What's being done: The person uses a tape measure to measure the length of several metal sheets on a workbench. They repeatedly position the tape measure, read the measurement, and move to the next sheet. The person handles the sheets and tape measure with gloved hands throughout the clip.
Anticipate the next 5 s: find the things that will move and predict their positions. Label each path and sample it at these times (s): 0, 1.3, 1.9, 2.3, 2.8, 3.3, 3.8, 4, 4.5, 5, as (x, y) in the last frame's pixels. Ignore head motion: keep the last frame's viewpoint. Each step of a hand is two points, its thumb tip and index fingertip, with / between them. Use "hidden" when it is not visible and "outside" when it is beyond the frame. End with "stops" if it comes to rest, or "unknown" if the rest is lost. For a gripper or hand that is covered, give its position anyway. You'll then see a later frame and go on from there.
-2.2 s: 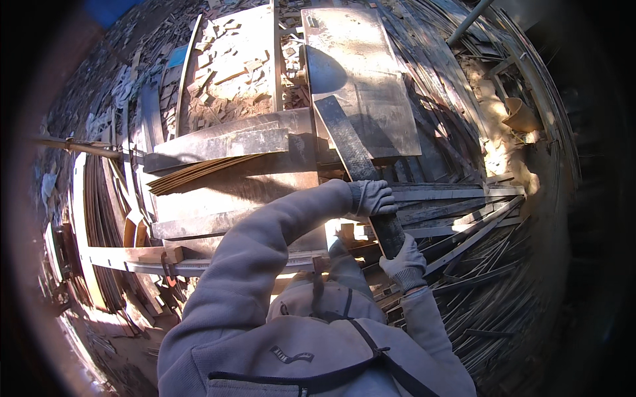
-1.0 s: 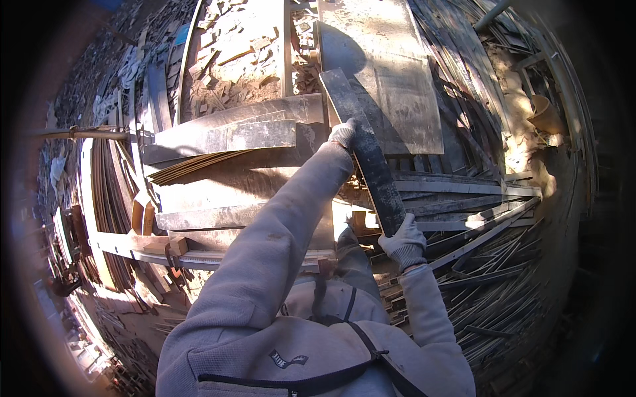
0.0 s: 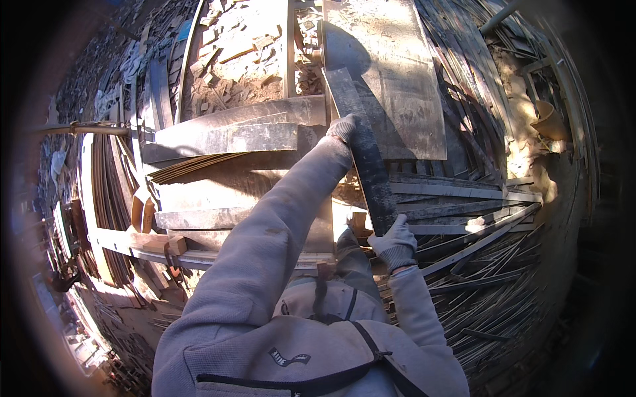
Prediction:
bundle of dark, white-speckled strips: (365, 150) (242, 227) (216, 214) (221, 217) stops
bundle of long dark strips: (225, 140) (225, 140) (225, 140) (212, 128) (249, 191) (305, 176) (319, 176) (327, 177) (356, 180) (371, 179)
left hand: (355, 121)/(359, 130) (242, 219)/(254, 228) (215, 209)/(220, 216) (233, 226)/(228, 227) (210, 172)/(227, 169) (302, 169)/(310, 171) (318, 170)/(330, 175) (324, 167)/(335, 173) (344, 155)/(366, 168) (360, 145)/(365, 150)
right hand: (374, 237)/(399, 223) (347, 254)/(342, 220) (283, 228)/(272, 190) (286, 143)/(271, 105) (329, 266)/(341, 226) (353, 293)/(379, 251) (354, 300)/(384, 257) (356, 298)/(388, 258) (368, 289)/(398, 264) (384, 280)/(410, 262)

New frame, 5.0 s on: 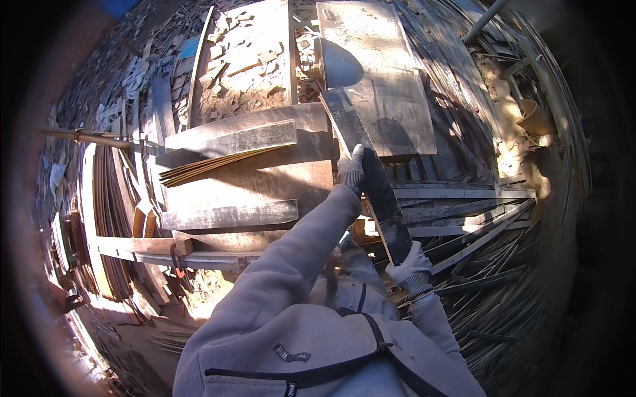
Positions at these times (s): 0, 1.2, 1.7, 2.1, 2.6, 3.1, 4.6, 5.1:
bundle of long dark strips: (370, 173) (368, 155) (367, 153) (364, 152) (357, 146) (371, 163) (372, 153) (371, 153)
left hand: (358, 143)/(363, 148) (357, 127)/(349, 139) (354, 126)/(348, 137) (352, 125)/(347, 135) (347, 112)/(347, 122) (355, 139)/(354, 145) (356, 126)/(351, 137) (356, 125)/(352, 137)
right hand: (389, 265)/(412, 247) (393, 232)/(411, 217) (387, 231)/(407, 216) (381, 229)/(402, 214) (363, 218)/(387, 205) (392, 243)/(412, 226) (396, 231)/(415, 213) (396, 231)/(415, 213)

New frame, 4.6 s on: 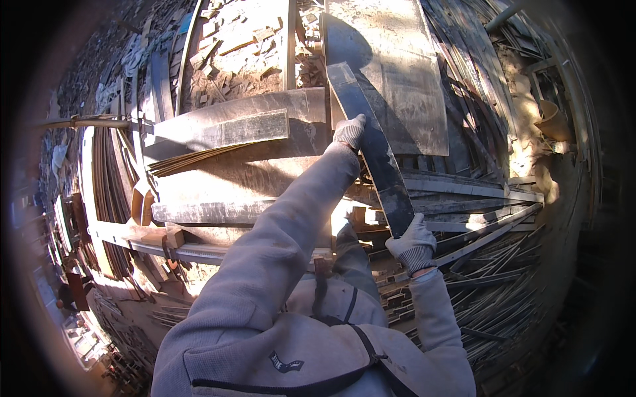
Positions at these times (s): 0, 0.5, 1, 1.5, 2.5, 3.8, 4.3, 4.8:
bundle of long dark strips: (376, 148) (374, 148) (373, 146) (362, 136) (383, 185) (372, 146) (369, 144) (366, 141)
left hand: (360, 115)/(354, 126) (359, 115)/(355, 127) (359, 109)/(353, 121) (354, 105)/(351, 104) (401, 226)/(416, 222) (362, 123)/(354, 130) (361, 118)/(354, 126) (358, 114)/(352, 124)
right hand: (393, 240)/(416, 222) (393, 241)/(416, 221) (386, 236)/(410, 220) (365, 222)/(395, 206) (402, 275)/(437, 244) (388, 233)/(411, 215) (384, 230)/(407, 213) (376, 226)/(399, 210)

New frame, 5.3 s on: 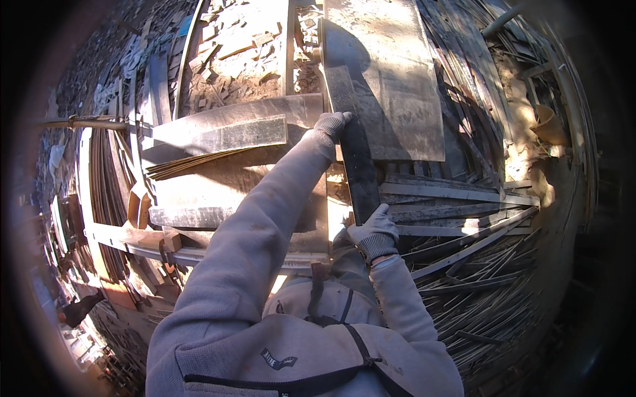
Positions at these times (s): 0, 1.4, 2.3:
bundle of long dark strips: (356, 145) (370, 150) (264, 219)
left hand: (343, 116)/(342, 121) (362, 122)/(356, 131) (246, 215)/(253, 222)
right hand: (354, 225)/(383, 212) (388, 235)/(412, 217) (342, 247)/(338, 217)

